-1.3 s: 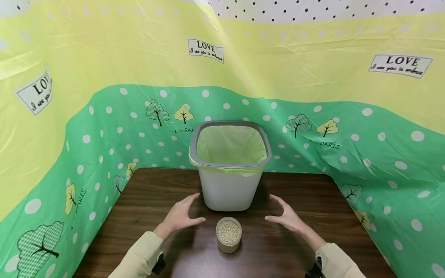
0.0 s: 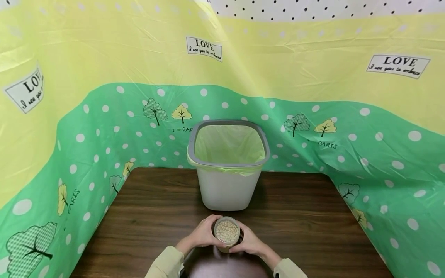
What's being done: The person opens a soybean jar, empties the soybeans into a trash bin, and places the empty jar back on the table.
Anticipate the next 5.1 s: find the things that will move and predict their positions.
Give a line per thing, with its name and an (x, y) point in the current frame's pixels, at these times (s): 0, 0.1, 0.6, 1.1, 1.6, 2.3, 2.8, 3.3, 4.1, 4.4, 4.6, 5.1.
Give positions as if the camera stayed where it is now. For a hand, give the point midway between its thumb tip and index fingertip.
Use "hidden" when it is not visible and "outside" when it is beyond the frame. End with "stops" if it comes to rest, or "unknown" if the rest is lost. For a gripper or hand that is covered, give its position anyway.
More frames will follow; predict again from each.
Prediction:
clear plastic soybean jar: (227, 236) (227, 235) (227, 224) (229, 210) (231, 203) (231, 201) (230, 204) (231, 203) (231, 203) (231, 199) (233, 202) (231, 203)
round translucent jar lid: (227, 230) (227, 230) (227, 218) (228, 204) (228, 196) (228, 193) (228, 197) (228, 196) stops
left hand: (232, 233) (232, 233) (231, 220) (230, 206) (231, 198) (230, 193) (233, 195) (233, 195) (228, 193) stops
right hand: (235, 236) (233, 236) (234, 224) (238, 208) (239, 198) (238, 196) (236, 201) (236, 200) (239, 197) (240, 194) (241, 195) (239, 198)

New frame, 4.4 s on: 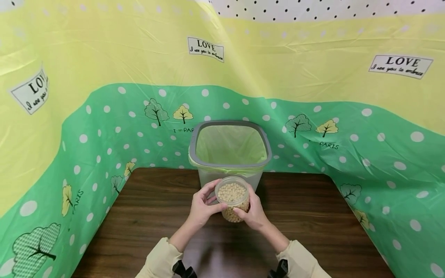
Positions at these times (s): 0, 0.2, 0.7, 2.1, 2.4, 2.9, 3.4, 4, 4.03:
clear plastic soybean jar: (233, 200) (235, 203) (233, 204) (239, 205) (239, 199) (240, 207) (241, 205) (242, 200) (243, 201)
round translucent jar lid: (232, 192) (233, 193) (231, 195) (237, 196) (238, 189) (238, 197) (239, 194) (241, 189) (242, 190)
right hand: (241, 195) (243, 196) (240, 199) (247, 200) (247, 194) (248, 200) (249, 197) stops

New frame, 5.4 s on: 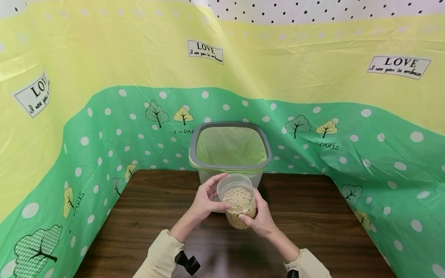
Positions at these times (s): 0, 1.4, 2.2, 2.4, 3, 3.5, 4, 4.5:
clear plastic soybean jar: (239, 205) (252, 206) (251, 207) (251, 206) (251, 202) (254, 200) (256, 196) (263, 190)
round translucent jar lid: (235, 191) (191, 207) (188, 220) stops
left hand: (235, 189) (193, 209) (192, 220) (191, 223) (192, 227) (192, 208) (197, 159) (203, 155)
right hand: (247, 201) (262, 202) (261, 204) (260, 202) (260, 198) (264, 196) (268, 191) (274, 184)

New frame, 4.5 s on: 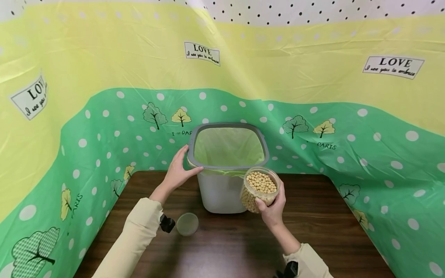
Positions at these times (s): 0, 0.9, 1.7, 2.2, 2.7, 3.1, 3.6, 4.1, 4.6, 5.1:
clear plastic soybean jar: (259, 190) (268, 158) (267, 134) (265, 135) stops
right hand: (271, 184) (278, 150) (275, 134) (273, 135) stops

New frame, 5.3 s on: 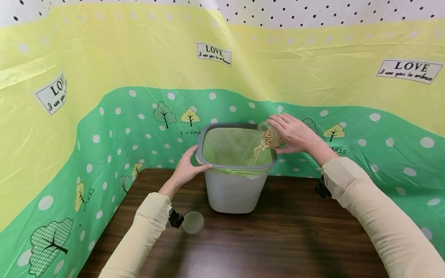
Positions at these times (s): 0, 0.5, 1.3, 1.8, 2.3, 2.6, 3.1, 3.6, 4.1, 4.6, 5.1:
clear plastic soybean jar: (272, 133) (273, 133) (271, 133) (270, 133) (270, 133) (270, 133) (270, 134) (275, 131) (293, 132) (306, 150) (309, 177)
right hand: (279, 136) (280, 137) (278, 137) (277, 138) (276, 139) (275, 140) (274, 140) (283, 134) (302, 133) (317, 150) (319, 177)

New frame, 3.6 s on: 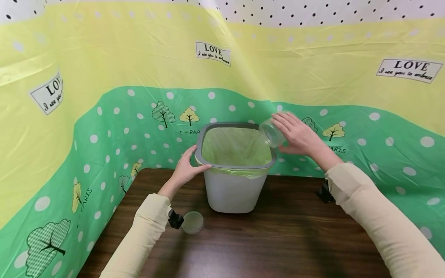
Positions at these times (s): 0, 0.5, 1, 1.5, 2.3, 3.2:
clear plastic soybean jar: (275, 130) (292, 132) (306, 150) (308, 176) (294, 209) (291, 219)
right hand: (282, 134) (301, 133) (316, 150) (319, 176) (305, 208) (302, 219)

